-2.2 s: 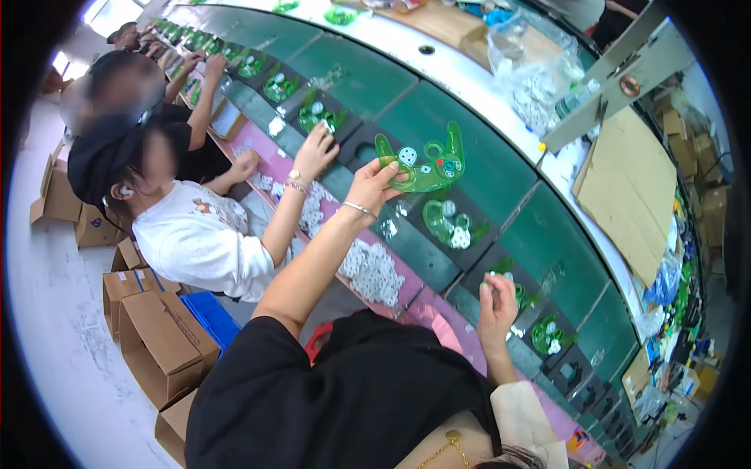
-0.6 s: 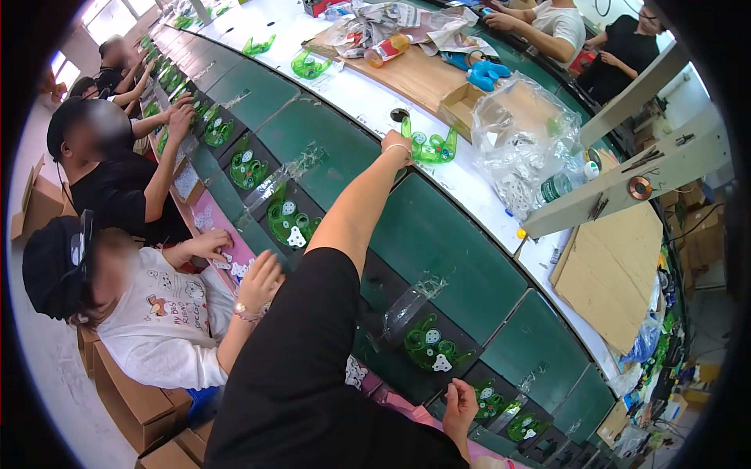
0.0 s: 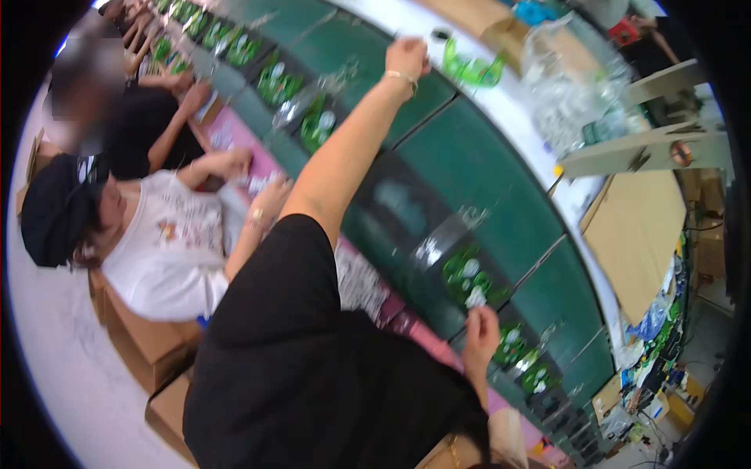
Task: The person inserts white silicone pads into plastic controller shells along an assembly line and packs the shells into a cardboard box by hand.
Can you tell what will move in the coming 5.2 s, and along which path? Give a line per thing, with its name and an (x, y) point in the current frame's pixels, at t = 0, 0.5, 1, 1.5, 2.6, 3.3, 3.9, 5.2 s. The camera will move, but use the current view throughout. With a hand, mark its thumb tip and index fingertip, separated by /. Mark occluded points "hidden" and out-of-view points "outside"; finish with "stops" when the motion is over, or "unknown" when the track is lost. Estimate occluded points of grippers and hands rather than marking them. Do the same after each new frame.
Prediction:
green translucent controller shell: (537, 379) (537, 379) (537, 379) (537, 379) (559, 412) (509, 339) (503, 328) (515, 338)
left hand: (427, 46)/(426, 43) (350, 289)/(352, 283) (356, 298)/(361, 292) (376, 318)/(379, 311) (557, 395)/(554, 390) (504, 309)/(503, 299) (376, 300)/(380, 292) (505, 411)/(515, 408)
right hand: (474, 316)/(475, 309) (426, 338)/(428, 331) (427, 356)/(429, 352) (539, 401)/(536, 397) (577, 403)/(577, 398) (532, 337)/(532, 331) (525, 339)/(526, 334) (524, 406)/(515, 403)

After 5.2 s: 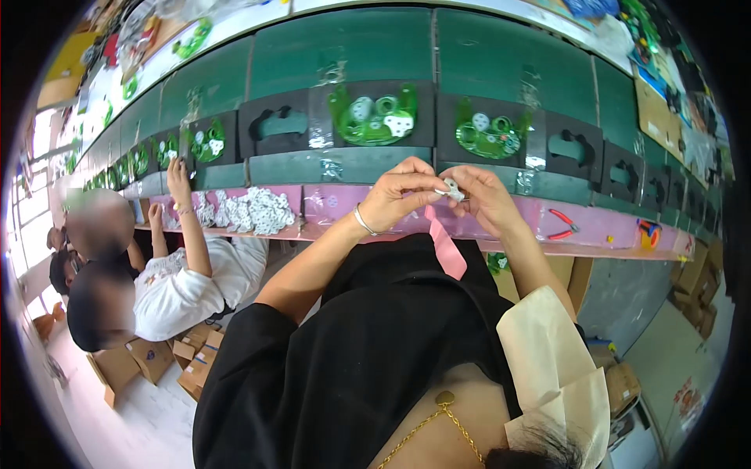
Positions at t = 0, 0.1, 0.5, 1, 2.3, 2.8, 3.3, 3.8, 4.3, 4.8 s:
green translucent controller shell: (489, 132) (489, 132) (489, 132) (489, 132) (489, 132) (505, 140) (409, 123) (406, 127) (404, 126) (403, 120)
white silicone pad: (452, 190) (472, 190) (511, 165) (519, 142) (525, 143) hidden hidden hidden hidden hidden
left hand: (433, 199)/(443, 185) (455, 194)/(466, 184) (502, 159)/(502, 158) (509, 134)/(509, 132) (515, 139)/(510, 134) (476, 117)/(468, 112) (365, 117)/(357, 115) (368, 127)/(353, 104) (372, 128)/(363, 104) (382, 120)/(380, 108)
right hand: (458, 172)/(445, 179) (483, 176)/(473, 174) (521, 164)/(521, 160) (531, 144)/(533, 143) (523, 151)/(546, 147) (542, 121)/(541, 121) (453, 98)/(454, 95) (438, 119)/(445, 105) (438, 111)/(447, 97) (448, 116)/(453, 104)

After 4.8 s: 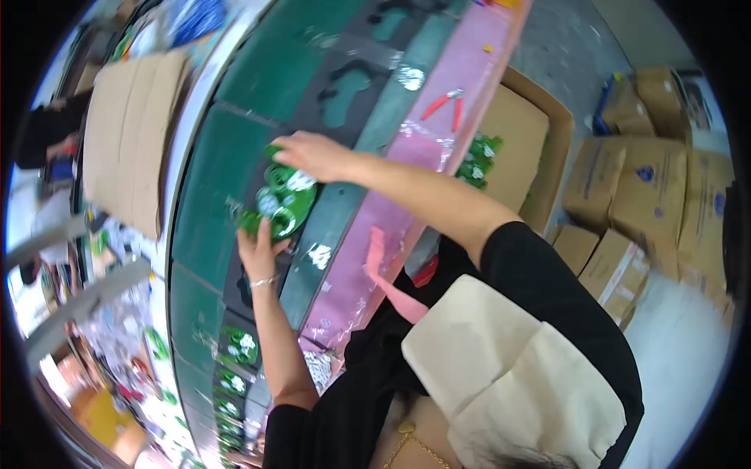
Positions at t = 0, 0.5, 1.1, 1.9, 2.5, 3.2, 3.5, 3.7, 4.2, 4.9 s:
green translucent controller shell: (283, 197) (392, 159) (564, 117) (502, 81) (488, 79) (491, 76) stops
green translucent controller shell: (287, 200) (379, 168) (553, 122) (494, 84) (481, 81) (483, 79) (485, 78) (485, 77) (481, 77) hidden
left hand: (266, 220)/(259, 215) (347, 179)/(332, 172) (548, 107)/(538, 104) (490, 68)/(483, 69) (472, 61)/(465, 63) (482, 70)/(472, 70) (494, 84)/(481, 80) (494, 87)/(482, 79) (493, 88)/(479, 83) (505, 92)/(495, 82)
right hand: (281, 161)/(277, 150) (401, 111)/(391, 105) (573, 118)/(567, 120) (513, 82)/(509, 82) (496, 77)/(490, 80) (490, 79)/(495, 79) (489, 85)/(491, 80) (488, 86)/(493, 80) (482, 85)/(488, 84) (490, 87)/(490, 86)

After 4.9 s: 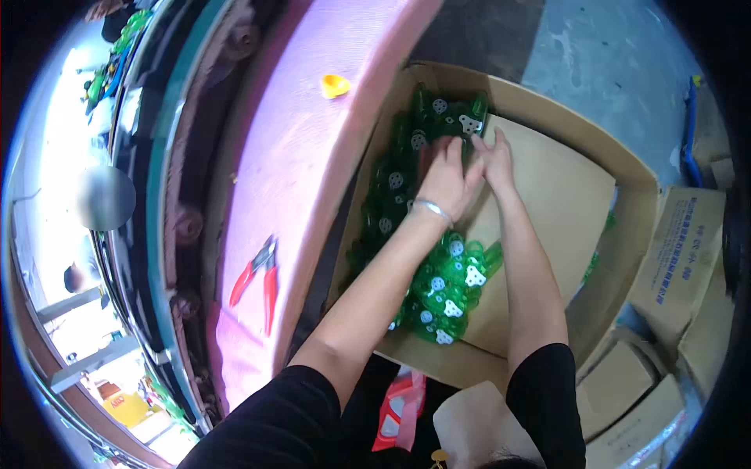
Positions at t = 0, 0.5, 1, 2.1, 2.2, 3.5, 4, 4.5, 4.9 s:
green translucent controller shell: hidden (146, 374) (146, 374) (160, 402) (162, 400) (598, 311) (495, 73) (476, 77) (474, 79)
green translucent controller shell: hidden (162, 403) (162, 403) (162, 403) (164, 404) (588, 334) (495, 79) (476, 83) (475, 85)
left hand: (481, 165)/(458, 142) outside (179, 444)/(181, 436) (162, 408)/(164, 407) (164, 407)/(165, 404) (518, 271)/(496, 222) (455, 44)/(449, 57) (451, 48)/(431, 56) (461, 41)/(426, 38)
right hand: (480, 141)/(486, 134) (414, 440)/(412, 418) (125, 367)/(130, 359) (146, 387)/(146, 380) (149, 388)/(151, 380) (684, 311)/(672, 276) (523, 61)/(524, 67) (499, 66)/(504, 70) (497, 70)/(501, 82)

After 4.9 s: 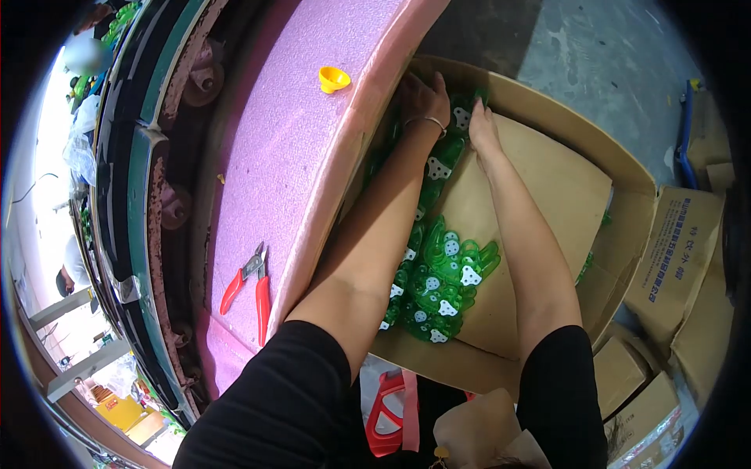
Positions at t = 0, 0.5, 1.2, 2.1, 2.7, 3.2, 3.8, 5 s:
green translucent controller shell: (201, 409) (201, 409) (201, 409) (182, 392) (200, 412) (195, 418) (207, 430) (176, 440)
green translucent controller shell: (207, 430) (207, 430) (207, 430) (207, 430) (206, 421) (206, 412) (223, 420) (199, 428)
green translucent controller shell: (184, 456) (184, 456) (184, 456) (184, 456) (184, 456) (184, 456) (184, 456) (164, 453)
left hand: (438, 73)/(401, 68) (436, 80)/(404, 72) outside (166, 417)/(170, 417) (182, 434)/(184, 434) (179, 437)/(181, 435) (189, 444)/(192, 442) (153, 446)/(158, 437)
right hand: (477, 100)/(482, 108) (473, 98)/(487, 109) (379, 436)/(371, 432) (154, 400)/(156, 393) (169, 423)/(170, 418) (171, 423)/(174, 419) (181, 439)/(184, 435) (155, 446)/(152, 436)

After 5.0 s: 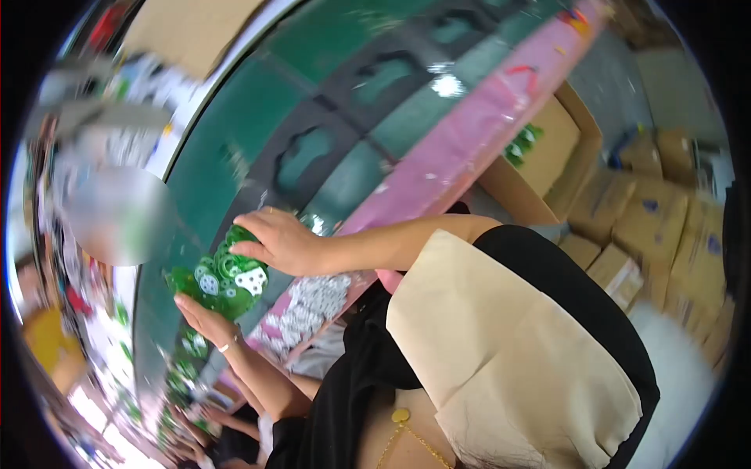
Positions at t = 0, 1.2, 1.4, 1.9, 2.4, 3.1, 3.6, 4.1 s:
green translucent controller shell: (223, 281) (546, 118) (539, 116) (538, 117) (532, 114) (552, 115) hidden hidden
green translucent controller shell: (224, 287) (544, 121) (538, 118) (537, 119) hidden hidden hidden hidden
green translucent controller shell: (225, 293) (544, 122) (538, 119) (537, 120) hidden hidden hidden hidden
left hand: (175, 297)/(181, 281) (544, 99)/(535, 101) (539, 96)/(527, 97) (543, 100)/(529, 95) (560, 122)/(549, 112) (541, 210)/(534, 204) (352, 293)/(352, 276) (293, 331)/(295, 318)
right hand: (239, 251)/(240, 223) (560, 119)/(553, 121) (554, 117)/(548, 119) (550, 116)/(545, 116) (548, 118)/(542, 118) (551, 177)/(545, 178) (311, 230)/(309, 229) (199, 298)/(197, 283)

